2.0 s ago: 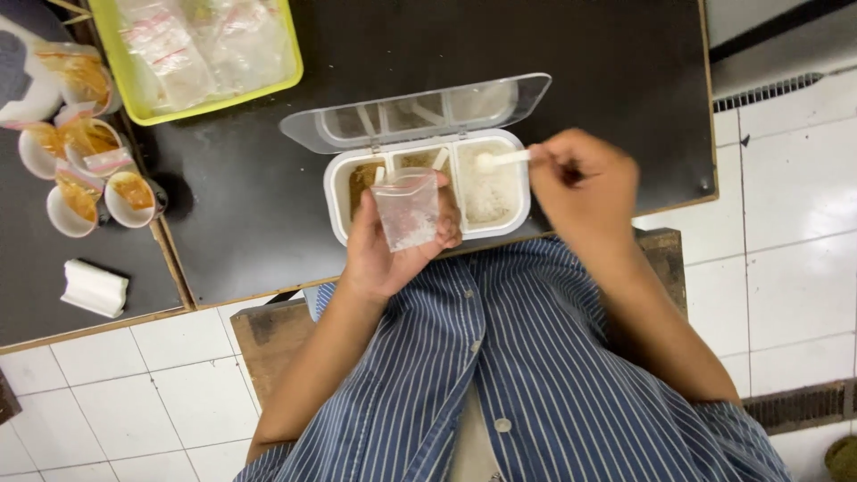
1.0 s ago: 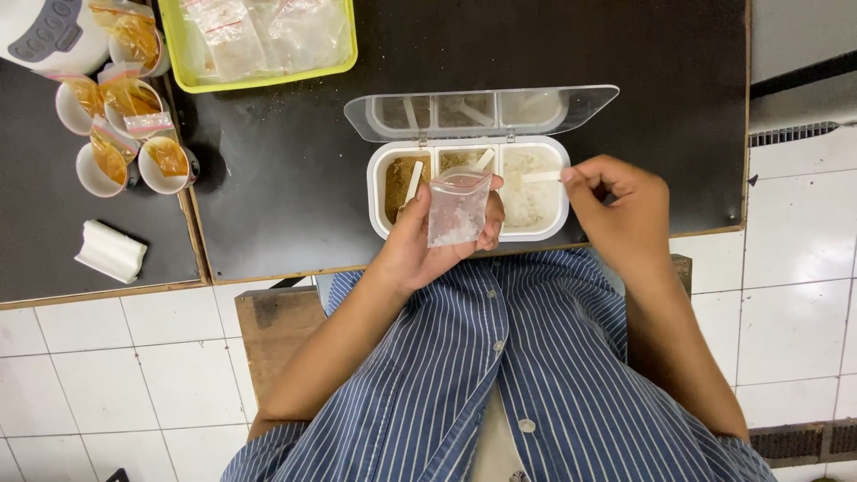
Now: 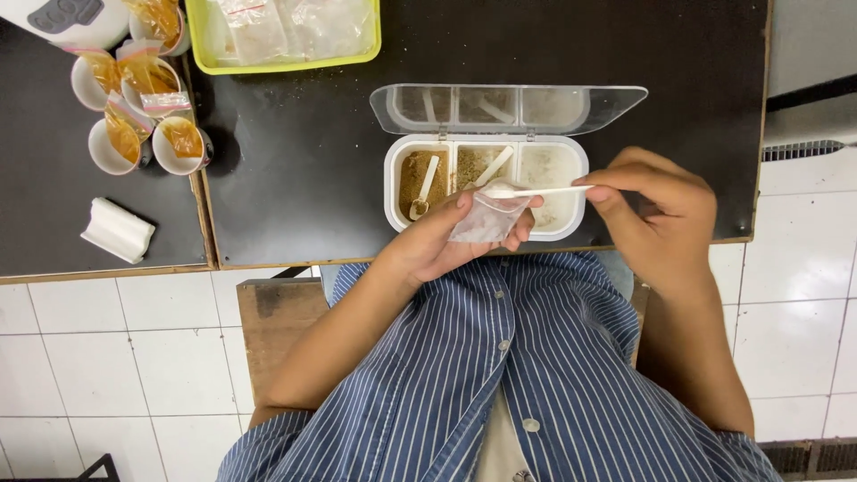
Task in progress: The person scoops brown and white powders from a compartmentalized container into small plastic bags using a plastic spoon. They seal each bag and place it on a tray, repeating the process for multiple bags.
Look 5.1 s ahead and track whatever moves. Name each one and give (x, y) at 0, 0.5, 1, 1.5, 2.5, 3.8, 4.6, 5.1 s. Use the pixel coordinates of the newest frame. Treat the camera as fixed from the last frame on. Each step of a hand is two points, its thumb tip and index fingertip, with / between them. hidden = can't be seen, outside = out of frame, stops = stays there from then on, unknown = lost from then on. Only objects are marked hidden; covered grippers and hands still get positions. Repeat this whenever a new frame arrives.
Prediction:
small clear zip bag of white powder: (487, 214) (472, 201) (475, 203) (483, 210) (469, 197) (481, 204) (490, 222) (474, 210)
white plastic spoon: (538, 191) (614, 176) (585, 186) (594, 166) (580, 185) (592, 166) (538, 187) (574, 184)
left hand: (469, 196)/(539, 203) (438, 188)/(514, 179) (440, 187)/(518, 177) (454, 177)/(531, 196) (434, 164)/(509, 173) (451, 167)/(526, 188) (469, 192)/(541, 212) (441, 184)/(520, 194)
right hand: (587, 186)/(577, 185) (667, 164)/(664, 187) (625, 172)/(624, 196) (641, 157)/(634, 180) (619, 171)/(624, 191) (641, 151)/(643, 188) (582, 176)/(571, 178) (610, 168)/(622, 200)

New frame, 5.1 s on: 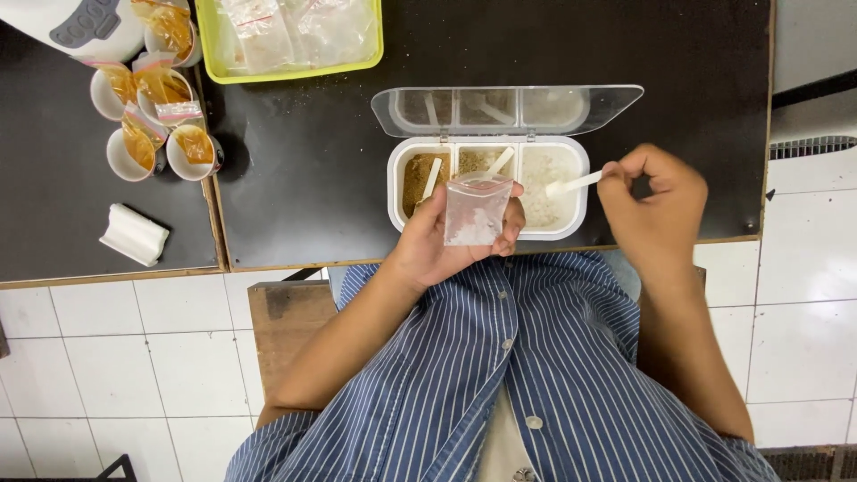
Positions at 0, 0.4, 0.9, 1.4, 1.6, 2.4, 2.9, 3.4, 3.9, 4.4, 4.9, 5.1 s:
white plastic spoon: (576, 183) (565, 182) (590, 158) (539, 186) (539, 187) (554, 176) (567, 184) (606, 166) (610, 160) (540, 193) (530, 200) (607, 171)
left hand: (442, 185)/(521, 194) (436, 183)/(525, 185) (461, 180)/(522, 199) (465, 189)/(539, 197) (466, 193)/(532, 191) (445, 187)/(516, 190) (450, 189)/(519, 194) (453, 187)/(518, 194) (463, 182)/(527, 192) (468, 191)/(539, 198) (465, 193)/(525, 203) (463, 191)/(525, 209)
right hand: (612, 167)/(624, 198) (603, 169)/(597, 181) (642, 144)/(636, 162) (585, 173)/(576, 175) (583, 172)/(573, 175) (582, 164)/(577, 171) (607, 164)/(606, 190) (653, 148)/(650, 175) (661, 143)/(656, 162) (579, 179)/(568, 180) (562, 189)/(555, 191) (675, 159)/(664, 178)

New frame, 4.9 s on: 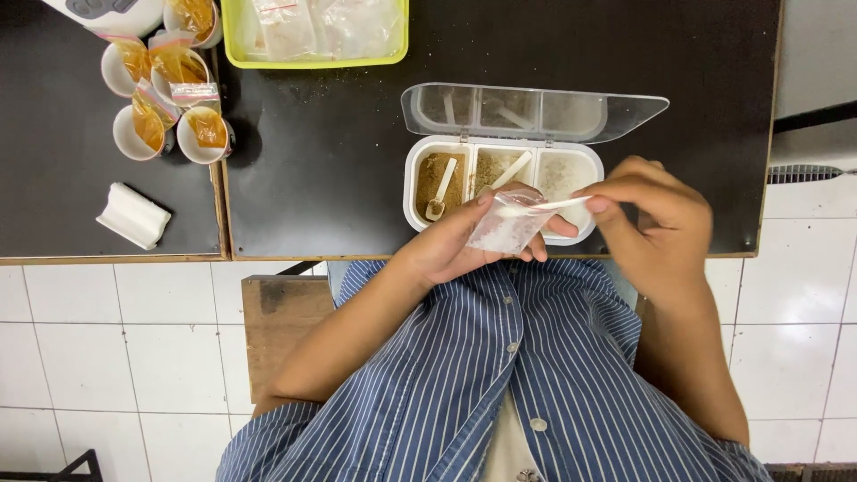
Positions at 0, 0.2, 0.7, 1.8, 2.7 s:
small clear zip bag of white powder: (508, 222) (506, 222) (501, 217) (525, 232) (519, 224)
white plastic spoon: (552, 205) (627, 181) (565, 196) hidden hidden
left hand: (491, 193)/(547, 207) (488, 191)/(547, 213) (477, 183)/(537, 200) (541, 260)/(542, 240) (523, 220)/(528, 210)
right hand: (585, 196)/(577, 198) (696, 173)/(682, 190) (590, 178)/(597, 162) (555, 217)/(560, 228) (533, 210)/(535, 226)

